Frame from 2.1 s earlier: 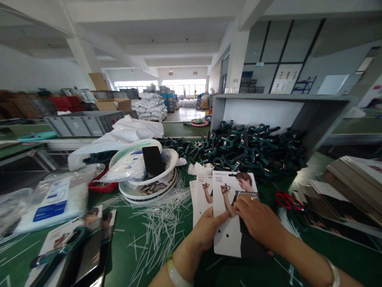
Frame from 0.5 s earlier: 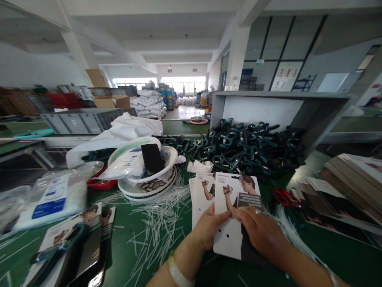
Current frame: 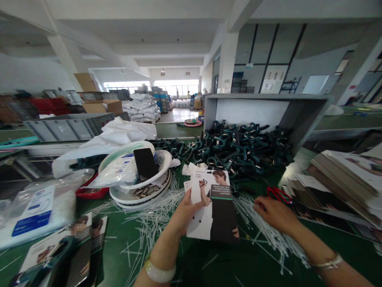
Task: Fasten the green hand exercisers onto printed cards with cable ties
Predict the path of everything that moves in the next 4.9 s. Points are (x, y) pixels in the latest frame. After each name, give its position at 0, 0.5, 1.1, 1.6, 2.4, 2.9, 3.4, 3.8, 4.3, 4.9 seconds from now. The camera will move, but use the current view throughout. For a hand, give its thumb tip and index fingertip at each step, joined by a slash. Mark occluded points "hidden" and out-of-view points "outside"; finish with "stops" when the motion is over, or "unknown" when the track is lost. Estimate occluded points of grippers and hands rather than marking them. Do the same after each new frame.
printed card: (212, 205) (209, 207) (212, 210) (213, 212) (207, 213) (206, 210) (207, 205) (207, 202) stops
white cable tie: hidden hidden hidden hidden (219, 215) (218, 207) (230, 202) (234, 200) (229, 195) (228, 205)
left hand: (206, 201)/(200, 186) (195, 211)/(191, 193) (208, 209)/(210, 207) (209, 213)/(207, 204) (196, 212)/(192, 205) (194, 208)/(190, 201) (199, 210)/(194, 205) (200, 208)/(195, 204) (210, 220)/(210, 211) (205, 216)/(204, 221)

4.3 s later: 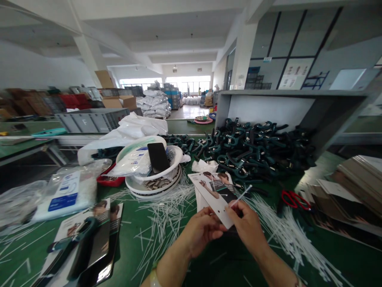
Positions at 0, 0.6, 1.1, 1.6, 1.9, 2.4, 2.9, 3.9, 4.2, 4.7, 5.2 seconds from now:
printed card: (218, 198) (220, 200) (218, 192) (221, 185) (221, 184) (214, 186) (215, 196) (227, 203) (222, 205) stops
green hand exerciser: hidden hidden hidden hidden hidden hidden hidden (255, 184) (263, 178) (219, 190) (222, 199)
white cable tie: (242, 195) (240, 205) (210, 193) (223, 193) (219, 195) (213, 198) (206, 202) (230, 216) (230, 216) hidden hidden
left hand: (221, 218)/(221, 210) (216, 213)/(215, 218) (212, 197)/(210, 201) (225, 189)/(227, 193) (230, 197)/(227, 203) (225, 193)/(221, 199) (211, 203)/(210, 204) (209, 211)/(208, 201) (209, 211)/(210, 201) (204, 206)/(199, 192) (214, 200)/(213, 190)
right hand: (227, 206)/(229, 212) (235, 205)/(239, 190) (231, 213)/(226, 204) (238, 207)/(233, 206) (238, 206)/(234, 211) (234, 213)/(228, 205) (232, 218)/(221, 209) (259, 188)/(254, 187) (258, 176)/(256, 173) (215, 206)/(219, 199) (232, 204)/(227, 200)

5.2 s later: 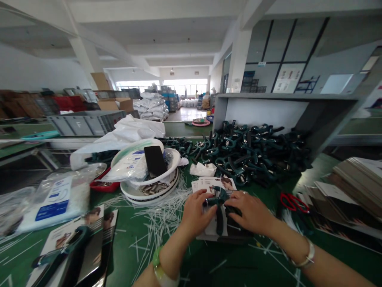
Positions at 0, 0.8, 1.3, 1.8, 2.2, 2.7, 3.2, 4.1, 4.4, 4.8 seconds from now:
white cable tie: hidden hidden hidden hidden hidden hidden hidden (205, 217) (217, 214) (218, 215)
left hand: (213, 205)/(212, 195) (220, 194)/(224, 194) (221, 195)/(224, 196) (223, 201)/(226, 197) (223, 193)/(222, 194) (219, 205)/(218, 194) (222, 201)/(218, 198) (208, 216)/(208, 214) (213, 217)/(216, 215) (213, 216)/(217, 216)
right hand: (232, 208)/(227, 204) (223, 200)/(225, 204) (221, 200)/(224, 205) (219, 200)/(224, 203) (221, 196)/(218, 194) (221, 193)/(220, 197) (229, 211)/(223, 214) (236, 227)/(226, 223) (223, 213)/(219, 211) (224, 214)/(219, 202)

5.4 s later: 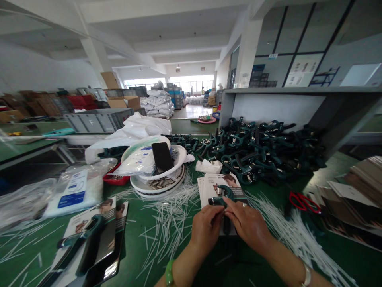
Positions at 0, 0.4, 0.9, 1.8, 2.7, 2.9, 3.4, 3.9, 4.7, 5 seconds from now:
printed card: (226, 209) (226, 209) (226, 209) (221, 202) (225, 208) (226, 207) (228, 208) (229, 209) (222, 203) (221, 203)
green hand exerciser: (226, 201) (227, 201) (227, 201) (215, 197) (223, 199) (221, 200) (224, 201) (224, 201) (217, 198) (217, 198)
red-handled scissors: (304, 203) (304, 203) (304, 203) (304, 203) (304, 203) (304, 203) (304, 203) (304, 203) (296, 200) (295, 197)
white cable tie: (223, 210) (221, 210) (222, 210) (210, 198) (223, 206) (211, 208) (224, 205) (223, 207) (210, 207) hidden
left hand: (220, 213)/(226, 209) (215, 210)/(218, 209) (218, 212)/(220, 212) (210, 208)/(210, 200) (216, 214)/(217, 208) (207, 213)/(209, 205) (214, 209)/(210, 204) (212, 209)/(207, 204) (207, 206)/(203, 201) (205, 203)/(203, 198)
right hand: (229, 210)/(223, 199) (227, 209)/(222, 197) (227, 211)/(220, 196) (214, 195)/(214, 200) (228, 198)/(226, 200) (221, 206)/(217, 210) (218, 220)/(217, 225) (221, 218)/(221, 224) (297, 197)/(299, 200) (298, 197)/(299, 199)

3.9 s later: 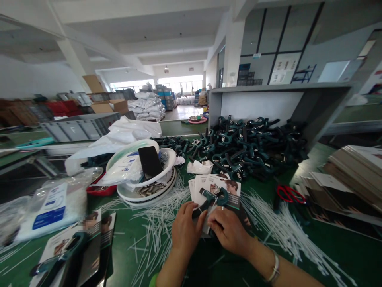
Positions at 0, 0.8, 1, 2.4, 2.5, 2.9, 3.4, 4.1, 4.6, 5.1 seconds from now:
printed card: (218, 210) (212, 204) (210, 204) (216, 209) (216, 209) (214, 209) (211, 210) (217, 214) (158, 229) (56, 255)
green hand exerciser: (214, 202) (207, 199) (206, 199) (212, 202) (212, 202) (207, 202) (205, 202) (212, 204) (151, 222) (54, 250)
red-handled scissors: (291, 195) (283, 193) (282, 190) (231, 217) (233, 219) (216, 213) (210, 211) (229, 214) (275, 204) (304, 197)
white cable tie: (213, 207) (200, 209) hidden hidden hidden hidden hidden hidden hidden hidden
left hand: (201, 211)/(197, 207) (197, 208)/(193, 204) (194, 206)/(193, 201) (196, 197)/(198, 198) (189, 195)/(186, 190) (198, 209)/(196, 205) (197, 211)/(196, 206) (202, 214)/(200, 207) unknown
right hand: (209, 220)/(211, 226) (283, 190)/(285, 192) (284, 190)/(285, 191) (235, 213)/(223, 205) (233, 218)/(223, 212) (218, 225)/(215, 214) (215, 224)/(211, 213) (233, 218)/(226, 212) unknown

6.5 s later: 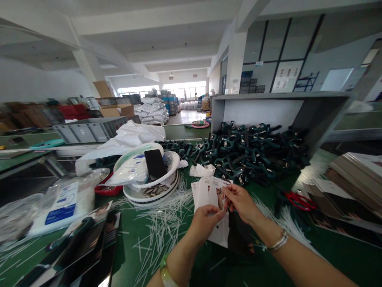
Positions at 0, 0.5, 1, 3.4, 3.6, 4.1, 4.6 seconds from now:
printed card: (229, 217) (229, 215) (224, 213) (218, 212) (222, 214) (222, 218) (213, 207)
white cable tie: (225, 203) (224, 213) (248, 206) hidden hidden hidden hidden
left hand: (227, 211)/(223, 218) (221, 208)/(215, 204) (220, 214)/(216, 204) (207, 215)/(209, 208) (210, 216)/(211, 206) (212, 213)/(209, 200) (206, 201)/(200, 190)
right hand: (222, 187)/(224, 192) (232, 202)/(223, 200) (234, 205)/(229, 204) (228, 199)/(221, 197) (235, 196)/(231, 187) (241, 175)/(237, 177) (255, 202)/(254, 207)

